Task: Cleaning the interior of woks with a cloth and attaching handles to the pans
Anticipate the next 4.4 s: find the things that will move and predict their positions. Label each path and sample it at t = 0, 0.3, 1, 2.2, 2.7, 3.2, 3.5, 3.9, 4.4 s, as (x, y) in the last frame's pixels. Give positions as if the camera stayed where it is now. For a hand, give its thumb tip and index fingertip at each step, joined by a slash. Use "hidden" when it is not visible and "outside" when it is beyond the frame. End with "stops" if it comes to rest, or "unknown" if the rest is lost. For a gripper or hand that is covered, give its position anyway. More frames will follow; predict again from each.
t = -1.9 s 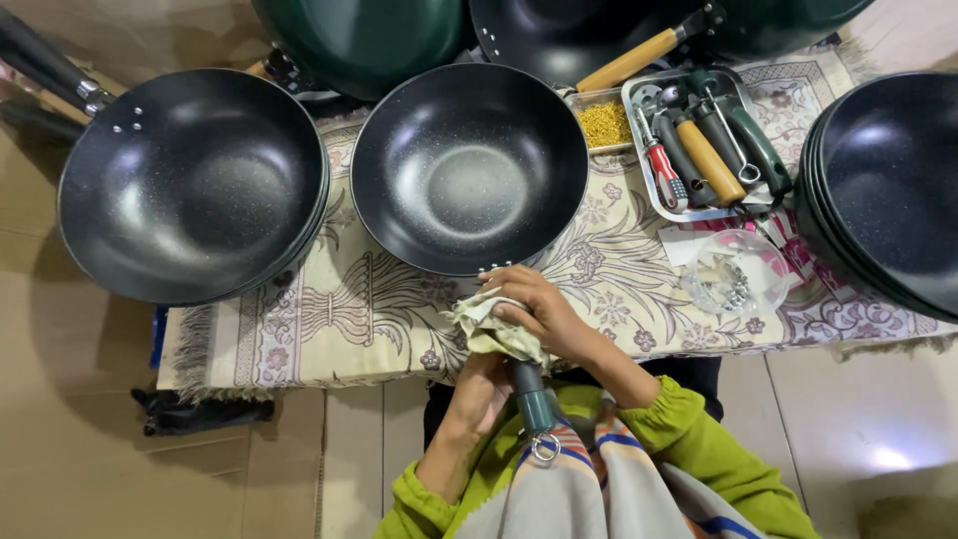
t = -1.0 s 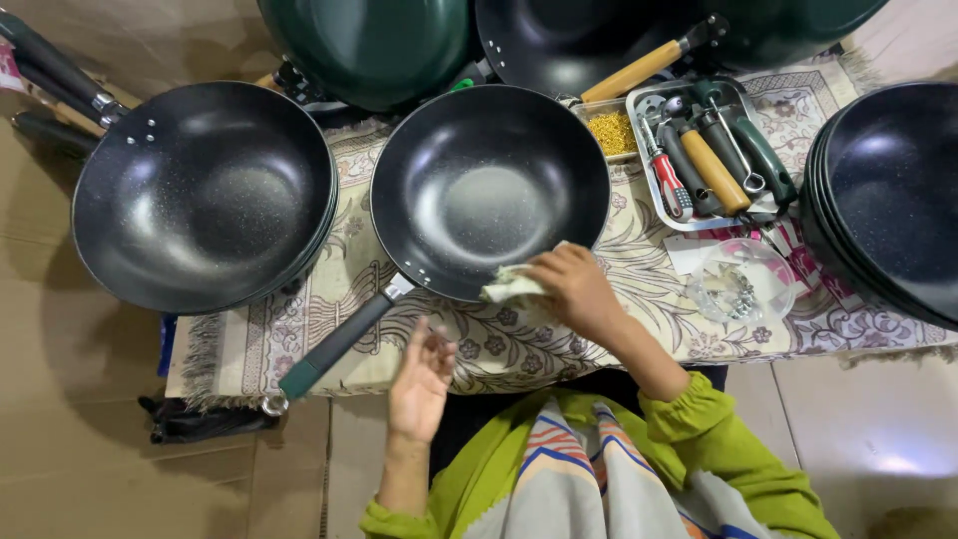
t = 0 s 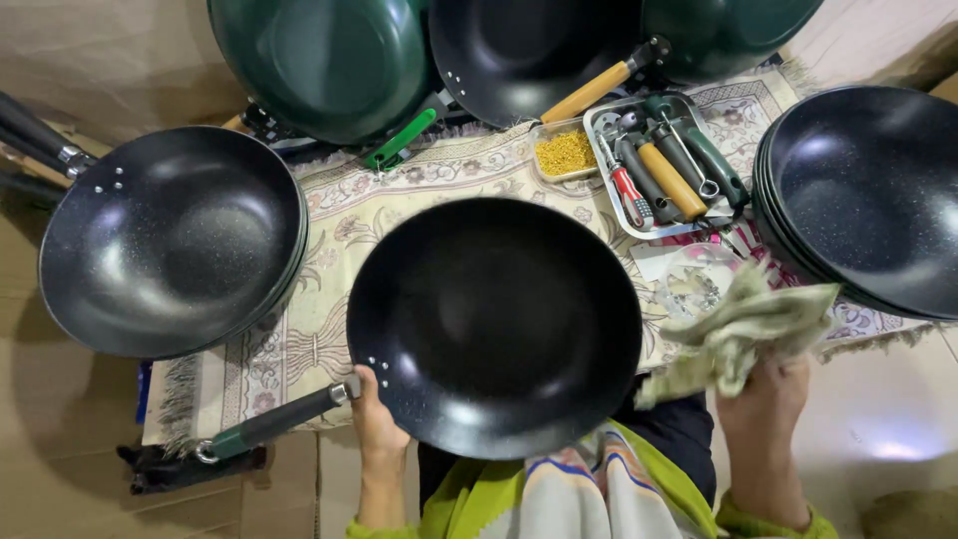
black wok with grey and green handle: (494, 326) (544, 356) (626, 433) (515, 348) (507, 355) (478, 304) (488, 284) (512, 285) (521, 291)
stained pale cloth: (741, 332) (674, 337) (565, 330) (703, 339) (657, 387) (583, 390) (563, 434) (531, 338) (527, 268)
left hand: (360, 365)/(383, 340) (387, 359)/(402, 344) (426, 362)/(456, 358) (335, 377)/(359, 336) (335, 388)/(351, 350) (356, 372)/(356, 341) (371, 345)/(385, 332) (385, 322)/(379, 305) (391, 319)/(386, 303)
right hand: (725, 335)/(733, 327) (726, 302)/(657, 299) (554, 295)/(509, 327) (610, 331)/(588, 314) (653, 365)/(644, 342) (594, 385)/(587, 361) (591, 441)/(585, 437) (527, 384)/(526, 352) (540, 303)/(519, 280)

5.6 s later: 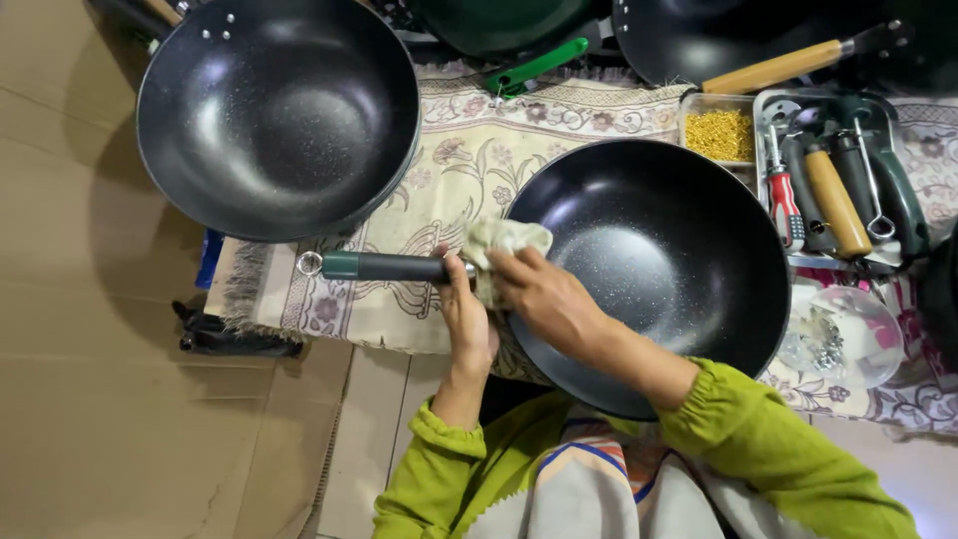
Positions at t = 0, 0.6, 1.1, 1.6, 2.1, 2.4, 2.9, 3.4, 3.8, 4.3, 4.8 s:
stained pale cloth: (501, 252) (499, 267) (495, 254) (466, 272) (413, 267) (469, 251) (557, 161) (637, 171) (710, 186) (617, 354) (558, 227)
left hand: (455, 258)/(449, 243) (459, 249)/(458, 237) (456, 254)/(455, 247) (371, 272)/(367, 248) (375, 272)/(379, 247) (373, 271)/(370, 247) (505, 264)/(464, 237) (526, 299)/(485, 244) (530, 307)/(484, 257) (528, 303)/(479, 257) (517, 308)/(473, 263)
right hand: (505, 294)/(495, 289) (506, 299)/(501, 299) (499, 272)/(496, 272) (497, 293)/(472, 282) (416, 288)/(378, 263) (472, 286)/(451, 275) (554, 178)/(537, 171) (648, 161)/(636, 133) (697, 223)/(685, 188) (652, 384)/(605, 374) (550, 282)/(537, 227)

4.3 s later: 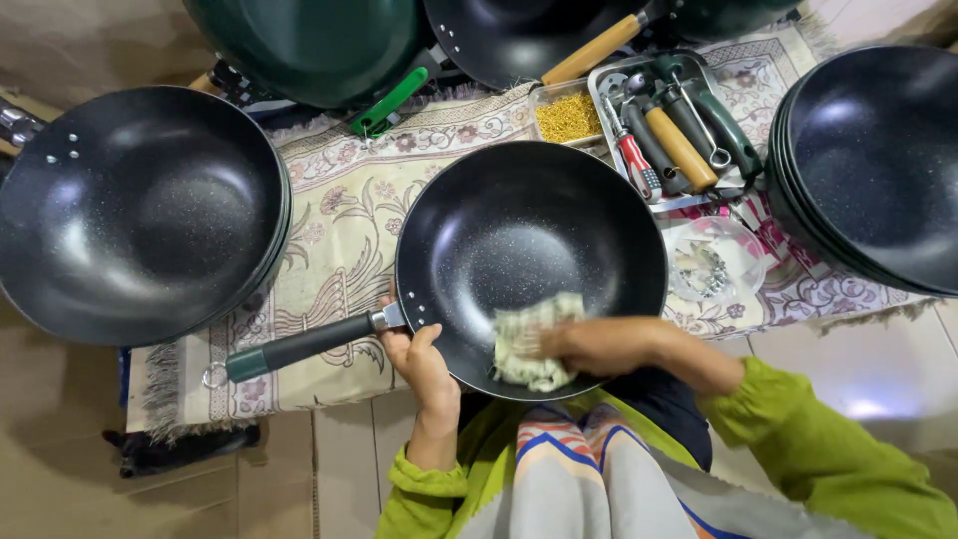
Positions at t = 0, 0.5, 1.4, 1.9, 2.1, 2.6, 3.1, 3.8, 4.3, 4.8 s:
black wok with grey and green handle: (531, 271) (530, 271) (524, 265) (509, 271) (506, 291) (564, 364) (505, 301) (452, 292) (464, 300) (489, 336)
stained pale cloth: (534, 343) (459, 242) (502, 385) (640, 337) (680, 295) (539, 182) (567, 206) (614, 246) (590, 194) (598, 219)
left hand: (443, 322)/(386, 293) (437, 330)/(384, 300) (442, 326)/(384, 304) (411, 328)/(369, 314) (397, 340)/(365, 322) (422, 369)/(386, 336) (399, 374)/(360, 351) (373, 373)/(323, 362) (374, 378)/(321, 363) (366, 356)/(321, 326)
right hand: (572, 361)/(529, 365) (469, 295)/(439, 248) (519, 406)/(500, 386) (649, 336)/(650, 332) (664, 337)/(698, 308) (644, 322)/(675, 295) (607, 302)/(620, 287) (615, 254)/(608, 239) (602, 209)/(597, 188) (608, 282)/(592, 258)

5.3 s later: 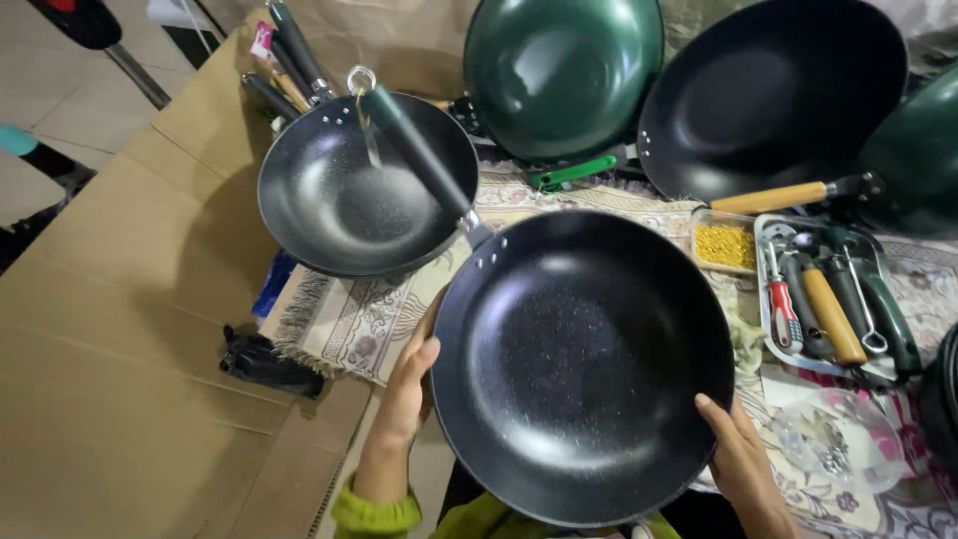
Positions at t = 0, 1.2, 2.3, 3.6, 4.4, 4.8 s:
black wok with grey and green handle: (582, 367) (374, 178) (396, 216) stops
round clear plastic tub of screws: (838, 445) (838, 445) (838, 445) (793, 424) (764, 421) (763, 421)
left hand: (439, 337)/(452, 287) (286, 231)/(255, 171) (626, 390)/(622, 347) (741, 465)/(742, 382) stops
right hand: (700, 398)/(701, 371) (463, 207)/(484, 181) (630, 425)/(630, 400) (749, 434)/(751, 430) (769, 437)/(741, 437) (736, 427)/(732, 411)

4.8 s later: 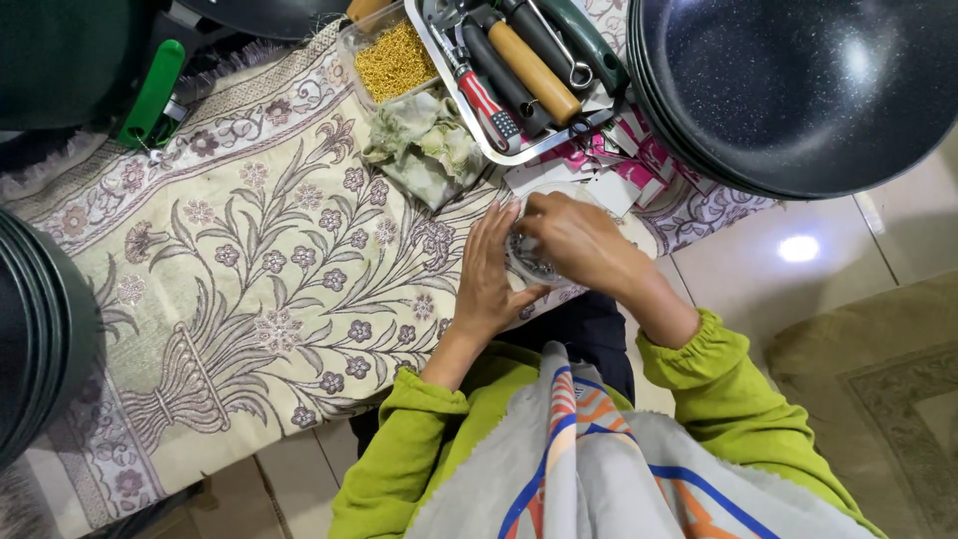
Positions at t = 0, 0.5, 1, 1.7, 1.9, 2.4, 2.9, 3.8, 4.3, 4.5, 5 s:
small bunch of silver screws: hidden hidden hidden hidden hidden (549, 221) (438, 253) (444, 259) (452, 254) stops
left hand: (559, 290)/(515, 211) (560, 284)/(520, 210) (557, 286)/(519, 213) (557, 284)/(521, 210) (556, 284)/(520, 210) (517, 279)/(476, 213) (455, 275)/(436, 234) (456, 266)/(440, 257) (557, 297)/(502, 206) (561, 291)/(515, 210) (558, 286)/(525, 214)
right hand: (540, 251)/(528, 238) (551, 257)/(541, 227) (541, 267)/(532, 241) (539, 244)/(539, 232) (545, 240)/(541, 227) (556, 228)/(545, 217) (454, 261)/(452, 260) (556, 216)/(542, 210) (540, 235)/(535, 224) (534, 243)/(539, 237) (559, 229)/(559, 235)

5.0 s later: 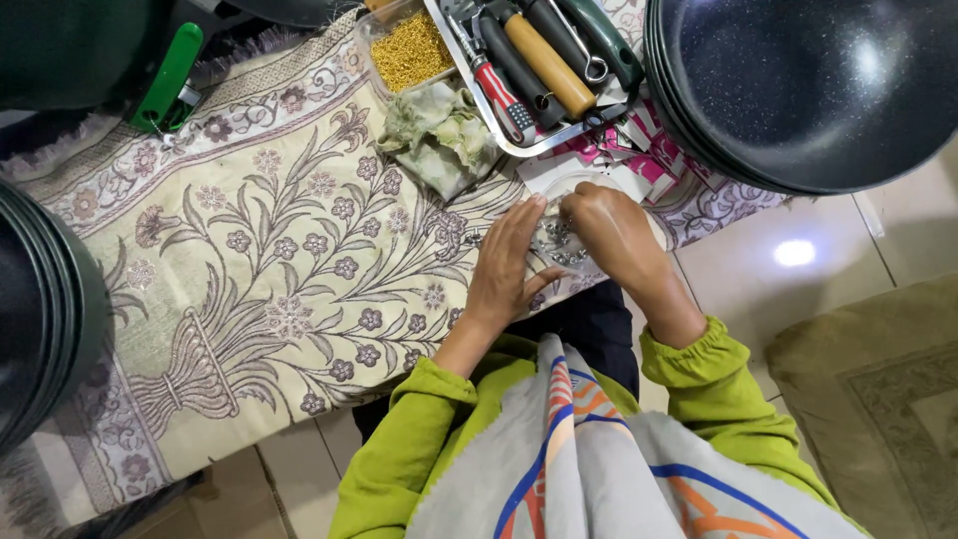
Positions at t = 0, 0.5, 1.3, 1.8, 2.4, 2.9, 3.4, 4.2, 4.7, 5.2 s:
round clear plastic tub of screws: (578, 226) (580, 224) (591, 221) (596, 217) (593, 200) stops
left hand: (573, 276)/(542, 203) (569, 275)/(540, 202) (569, 268)/(552, 210) (572, 268)/(553, 208) (500, 252)/(466, 203) (478, 262)/(459, 219) (478, 250)/(459, 223) (458, 244)/(462, 227) stops
right hand: (574, 219)/(574, 225) (543, 242)/(550, 233) (561, 249)/(562, 237) (569, 237)/(562, 227) (574, 208)/(564, 201) (472, 230)/(462, 226) (492, 230)/(471, 221) (486, 239)/(477, 229) (486, 234)/(489, 225) (489, 235)/(484, 220)

